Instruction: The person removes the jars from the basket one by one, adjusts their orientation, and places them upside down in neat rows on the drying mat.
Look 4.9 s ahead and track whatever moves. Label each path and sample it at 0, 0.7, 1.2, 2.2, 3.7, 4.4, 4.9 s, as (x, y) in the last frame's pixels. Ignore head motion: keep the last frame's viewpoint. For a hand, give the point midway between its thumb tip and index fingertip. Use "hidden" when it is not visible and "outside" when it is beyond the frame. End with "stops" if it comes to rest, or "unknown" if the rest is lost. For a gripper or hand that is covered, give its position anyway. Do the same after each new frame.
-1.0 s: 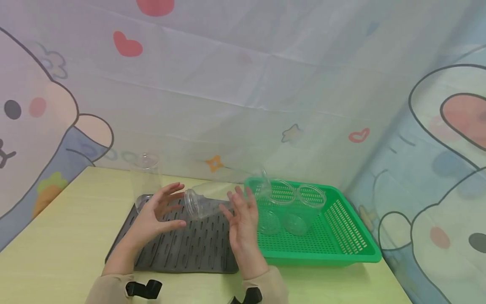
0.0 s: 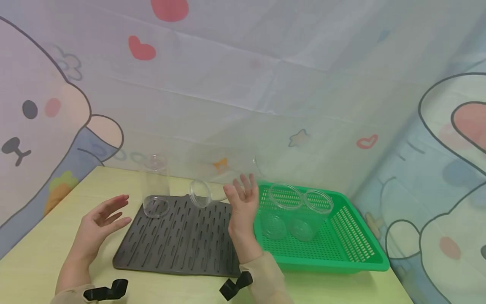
clear plastic jar: (226, 182) (207, 180) (198, 183) (189, 190) (184, 189) stops
left hand: (135, 204) (137, 210) (141, 213) (145, 218) stops
right hand: (239, 177) (212, 174) (203, 176) (193, 181) (191, 183) (205, 180) (225, 174)

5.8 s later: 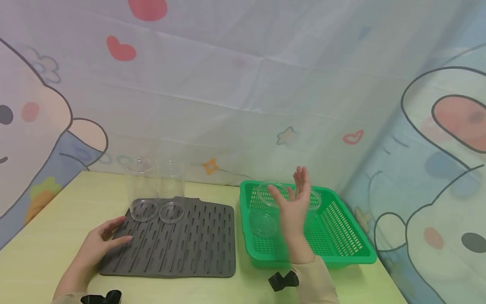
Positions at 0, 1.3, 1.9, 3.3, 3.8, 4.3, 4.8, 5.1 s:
clear plastic jar: (302, 211) (302, 211) (299, 213) (306, 211) (316, 196) (316, 179) (290, 177) (279, 182)
right hand: (283, 174) (310, 196) (304, 200) (309, 196) (315, 185) (312, 175) (286, 176) (271, 180)

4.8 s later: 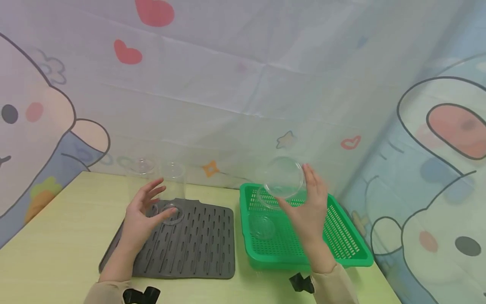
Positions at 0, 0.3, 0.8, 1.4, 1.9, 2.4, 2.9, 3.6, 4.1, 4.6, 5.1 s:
clear plastic jar: (290, 180) (280, 184) (259, 199) (241, 207) (238, 206) (236, 208) (235, 208) (231, 205) (226, 203) stops
left hand: (172, 191) (189, 194) (203, 199) (212, 204) (215, 206) (216, 208) (216, 209) (210, 206) (203, 203) stops
right hand: (285, 179) (271, 183) (247, 193) (228, 206) (221, 210) (221, 211) (221, 212) (220, 219) (235, 207) (267, 194) (262, 196)

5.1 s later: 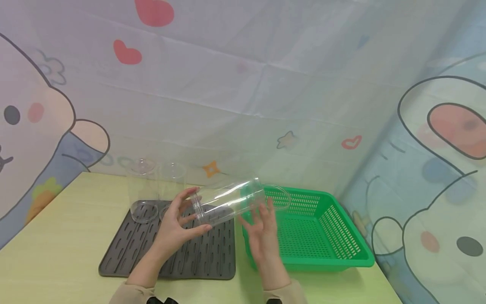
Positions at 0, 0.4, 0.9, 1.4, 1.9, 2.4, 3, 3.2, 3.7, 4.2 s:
clear plastic jar: (229, 201) (230, 202) (233, 205) (233, 205) (232, 205) (230, 200) (227, 196) (227, 194) (219, 197) (213, 197)
left hand: (204, 202) (205, 203) (208, 205) (208, 206) (207, 206) (195, 203) (168, 199) (156, 201) (130, 206) (130, 212)
right hand: (263, 196) (245, 197) (239, 200) (239, 201) (242, 199) (242, 194) (238, 189) (235, 189) (226, 189) (219, 189)

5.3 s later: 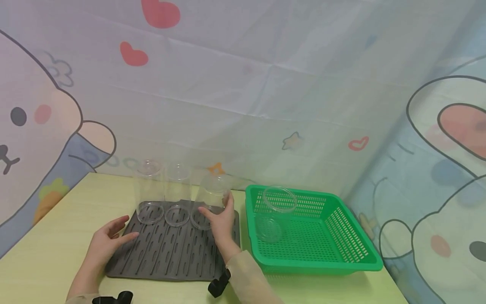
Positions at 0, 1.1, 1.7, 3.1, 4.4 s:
right hand: (216, 195) (213, 195) (214, 195) (231, 176) (287, 184)

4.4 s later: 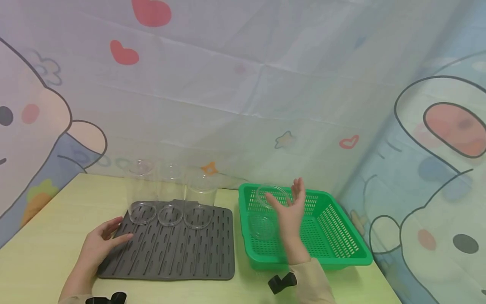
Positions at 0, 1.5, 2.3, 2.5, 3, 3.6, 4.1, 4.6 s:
clear plastic jar: (267, 212) (267, 212) (267, 213) (267, 213) (267, 212) (274, 211) (279, 194) (270, 182)
right hand: (280, 182) (273, 201) (271, 203) (270, 203) (271, 203) (277, 199) (279, 189) (270, 183)

